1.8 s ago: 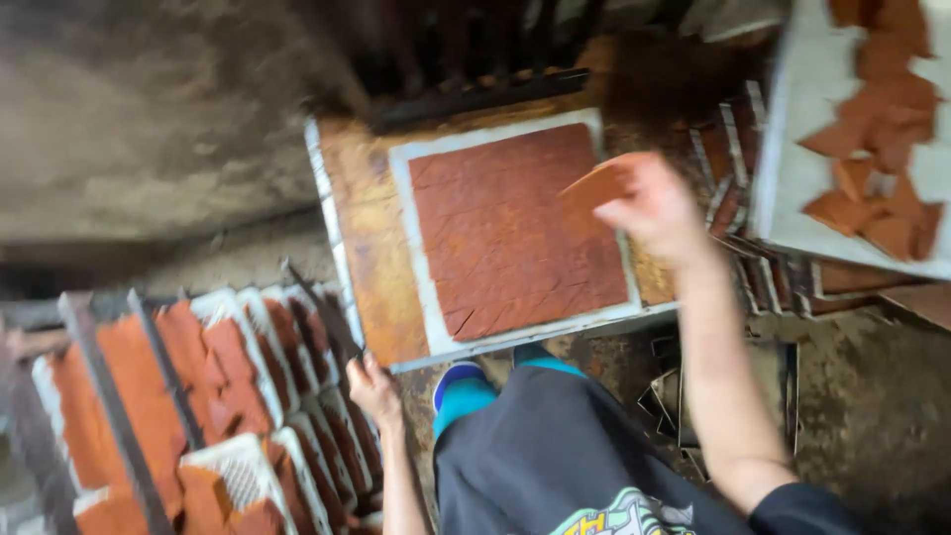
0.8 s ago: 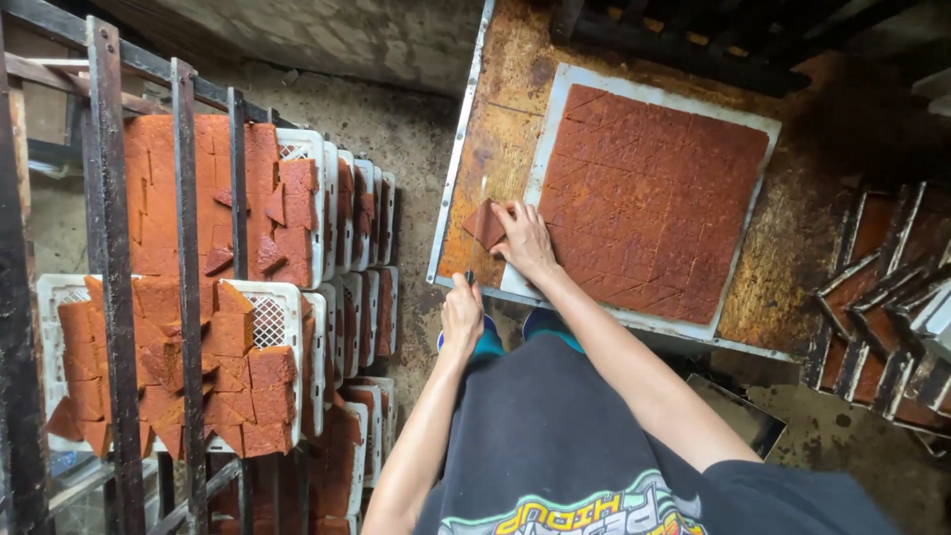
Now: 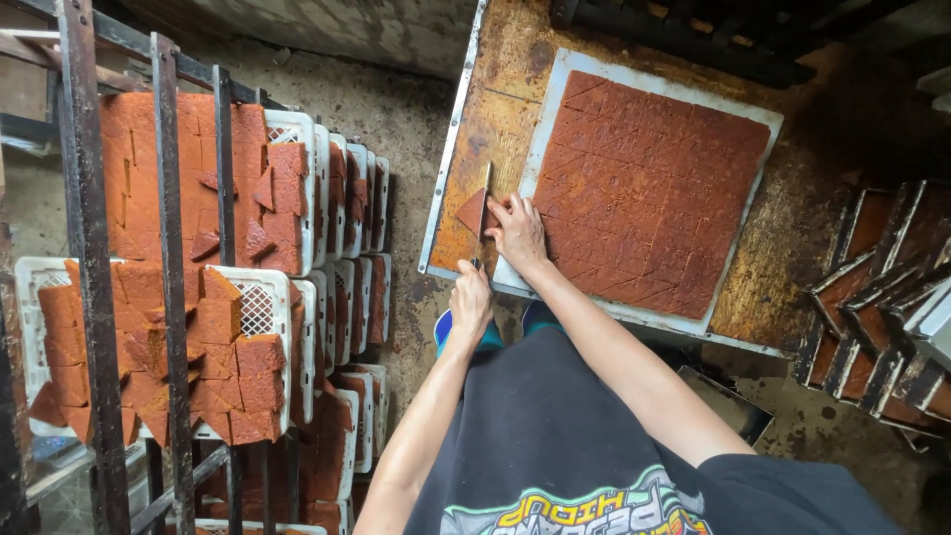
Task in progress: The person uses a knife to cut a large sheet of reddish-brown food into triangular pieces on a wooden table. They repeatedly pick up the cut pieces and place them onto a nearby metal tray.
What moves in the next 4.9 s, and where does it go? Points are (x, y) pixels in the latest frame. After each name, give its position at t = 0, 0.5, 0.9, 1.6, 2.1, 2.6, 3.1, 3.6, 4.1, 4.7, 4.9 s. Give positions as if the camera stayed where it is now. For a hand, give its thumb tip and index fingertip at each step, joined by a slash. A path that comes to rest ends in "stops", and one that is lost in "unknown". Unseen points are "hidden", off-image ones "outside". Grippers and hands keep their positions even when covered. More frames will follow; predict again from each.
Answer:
long knife: (481, 220) (483, 223) (481, 236) (473, 264) (412, 276) (413, 248) (413, 222) (398, 222) (411, 194) (404, 217) (387, 213)
reddish-brown cake piece: (477, 213) (474, 214) (474, 212) (473, 209) (475, 222) (471, 226) (494, 239) (545, 220) hidden hidden hidden
left hand: (481, 267)/(472, 271) (484, 266)/(468, 271) (480, 288)/(474, 276) (470, 332)/(449, 332) (431, 318)/(424, 325) (430, 295)/(424, 300) (435, 263)/(434, 275) (431, 267)/(435, 287) (447, 242)/(453, 262) (437, 263)/(442, 286) (424, 262)/(429, 279)
right hand: (485, 232)/(487, 201) (486, 231)/(487, 203) (489, 231)/(489, 203) (485, 223)/(487, 198) (493, 222)/(464, 205) (450, 218)/(454, 202) (488, 242)/(475, 238) (532, 208)/(534, 245) outside outside outside

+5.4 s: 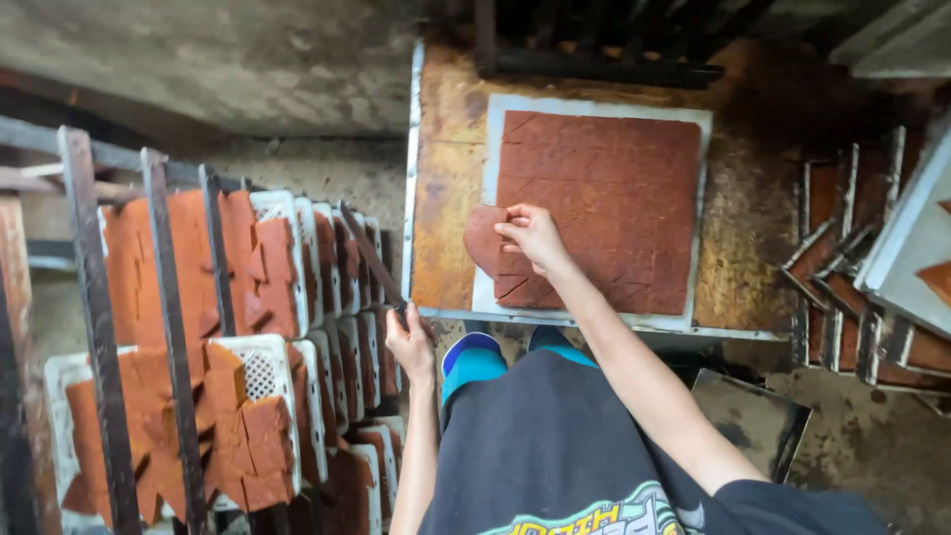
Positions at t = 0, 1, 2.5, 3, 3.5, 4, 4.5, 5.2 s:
long knife: (374, 265) (444, 251) (440, 255) (446, 253) (446, 253) (445, 253) (441, 249) (440, 236)
reddish-brown cake piece: (487, 238) (441, 249) (451, 250) (453, 249) (451, 250) stops
left hand: (410, 305)/(417, 317) (443, 299)/(432, 299) (444, 301)/(435, 305) (447, 303)/(437, 304) (449, 302)/(438, 302) (450, 302)/(441, 305) (448, 300)/(440, 305) (445, 284)/(434, 287)
right hand: (493, 226)/(499, 213) (453, 250)/(452, 227) (450, 269)/(463, 238) (451, 268)/(452, 238) (453, 267)/(448, 240) (452, 268)/(444, 236) stops

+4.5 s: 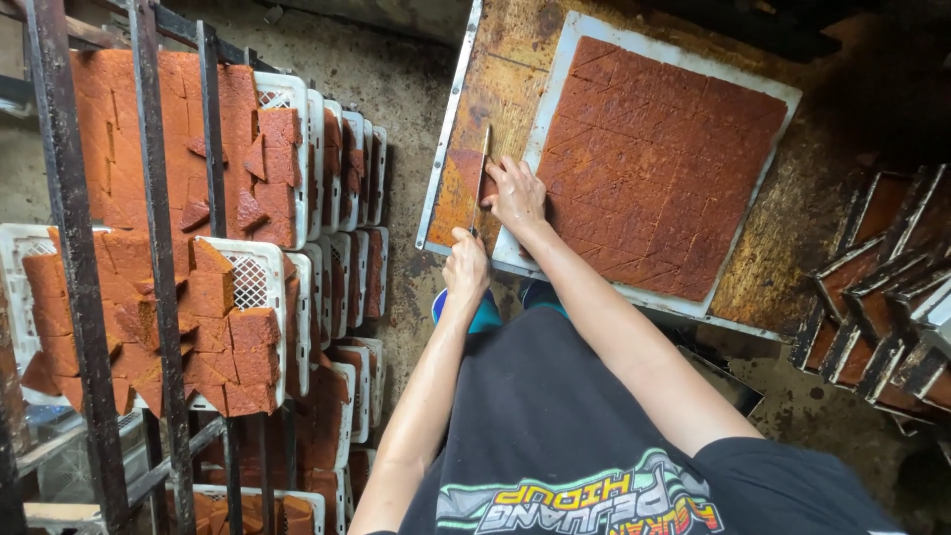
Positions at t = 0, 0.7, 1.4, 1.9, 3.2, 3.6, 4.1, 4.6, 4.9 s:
long knife: (480, 181) (480, 165) (483, 172) (481, 184) (418, 201) (467, 170) (448, 195) (481, 169) (475, 180)
reddish-brown cake piece: (489, 183) (485, 183) (490, 183) (494, 186) (707, 147) hidden hidden hidden hidden
left hand: (478, 239)/(467, 242) (476, 220)/(462, 221) (483, 225)/(464, 227) (477, 245)/(476, 233) (430, 253)/(422, 260) (478, 224)/(464, 241) (464, 247)/(456, 267) (490, 227)/(474, 249) (486, 234)/(473, 257)
right hand: (485, 204)/(487, 170) (480, 204)/(483, 166) (483, 205)/(487, 165) (488, 195)/(488, 159) (679, 148)/(693, 133) outside outside outside outside

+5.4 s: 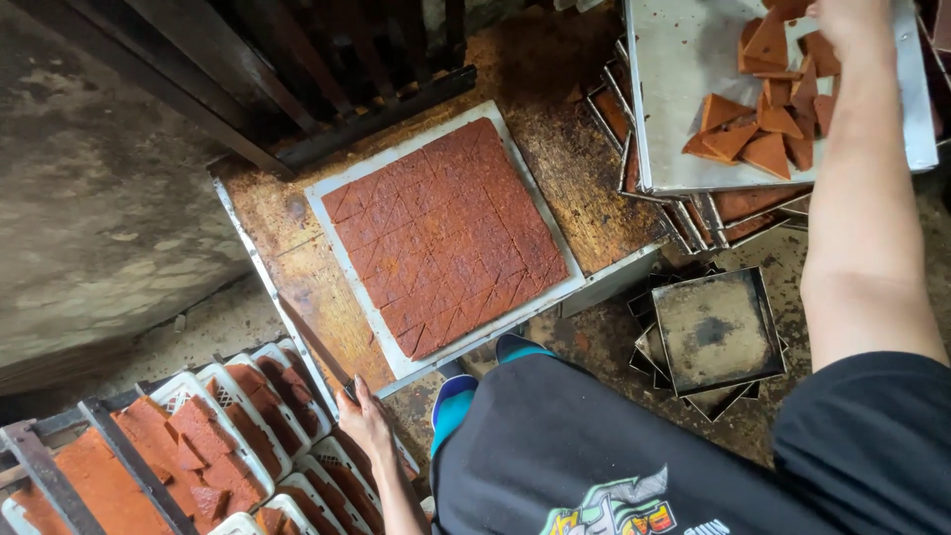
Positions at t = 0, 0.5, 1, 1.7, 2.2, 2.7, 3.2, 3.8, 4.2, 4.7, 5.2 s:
long knife: (318, 348) (318, 350) (319, 352) (319, 386) (352, 389) (352, 347) (341, 330) (379, 385) (390, 399) (369, 378) (318, 422)
reddish-brown cake piece: hidden hidden hidden (377, 278) (347, 351) (350, 354) (347, 355) (343, 354) (339, 351) (347, 353) (346, 355)
left hand: (357, 380)/(363, 400) (357, 382)/(364, 402) (357, 384)/(362, 409) (348, 409)/(352, 415) (377, 415)/(377, 422) (378, 384)/(379, 394) (368, 366)/(369, 376) (405, 426)/(403, 438) (418, 442)/(411, 454) (390, 417)/(392, 432) (364, 451)/(368, 461)
right hand: outside (789, 44)/(787, 21) (752, 59)/(780, 37) (410, 262)/(406, 261) (366, 350)/(346, 331) (370, 360)/(347, 333) (369, 357)/(345, 333) (364, 361)/(344, 332) (363, 361)/(343, 331) (365, 356)/(354, 333) (363, 353)/(341, 347)

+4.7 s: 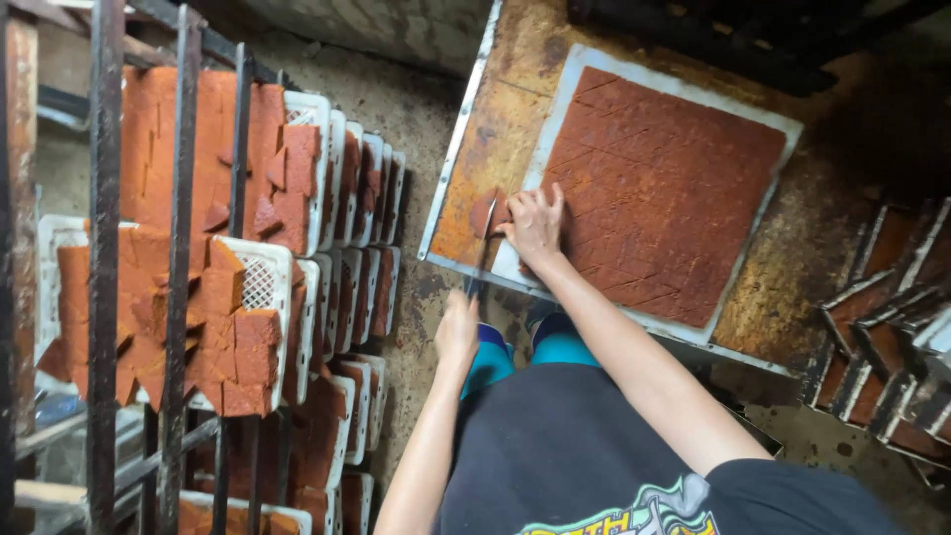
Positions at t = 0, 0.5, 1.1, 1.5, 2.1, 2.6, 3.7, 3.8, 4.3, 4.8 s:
long knife: (483, 250) (426, 247) (425, 218) (480, 191) (462, 197) (398, 235) (469, 196) (474, 191) (476, 181) (477, 190)
reddish-brown cake piece: (489, 215) (476, 213) outside outside outside hidden hidden hidden hidden hidden
reddish-brown cake piece: outside outside outside outside outside (485, 205) stops
left hand: (475, 296)/(460, 307) (442, 304)/(434, 312) (447, 267)/(449, 287) (493, 247)/(488, 248) (476, 248)/(472, 269) (416, 281)/(416, 296) (459, 241)/(447, 247) (462, 237)/(450, 244) (463, 230)/(453, 237) (462, 241)/(450, 244)
right hand: (495, 230)/(508, 205) (486, 225)/(477, 203) outside outside outside (490, 196)/(483, 175) (472, 214)/(486, 185) stops

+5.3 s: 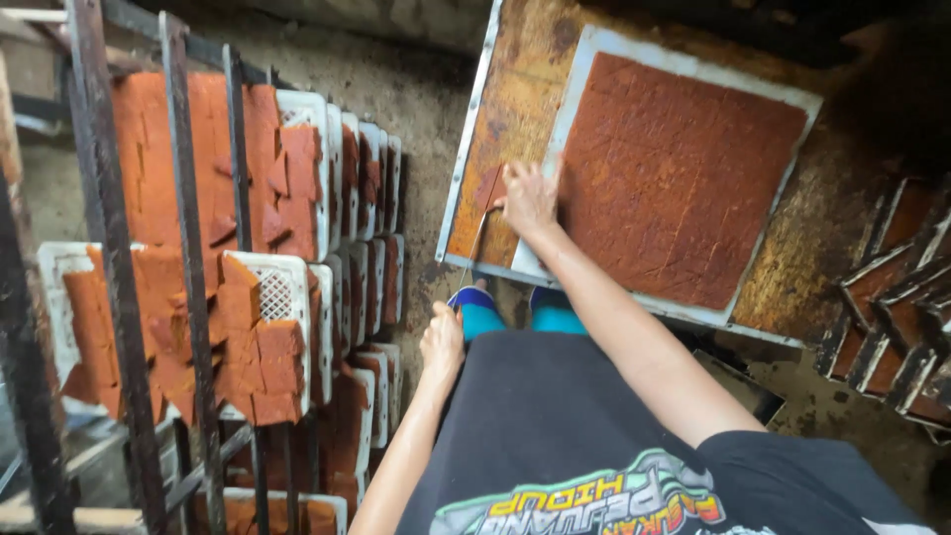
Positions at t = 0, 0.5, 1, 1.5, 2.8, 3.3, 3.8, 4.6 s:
long knife: (475, 253) (438, 295) (428, 235) (532, 191) (560, 192) (550, 201) stops
reddish-brown cake piece: (492, 189) (484, 200) (725, 163) outside hidden hidden hidden hidden
left hand: (461, 314)/(445, 318) (447, 326)/(433, 337) (440, 291)/(438, 303) (524, 248)/(512, 266) (547, 251)/(535, 260) (540, 255)/(525, 273) (539, 249)/(523, 269) (536, 251)/(517, 266)
right hand: (494, 206)/(505, 172) (491, 197)/(482, 181) (720, 191)/(736, 179) outside outside outside outside outside

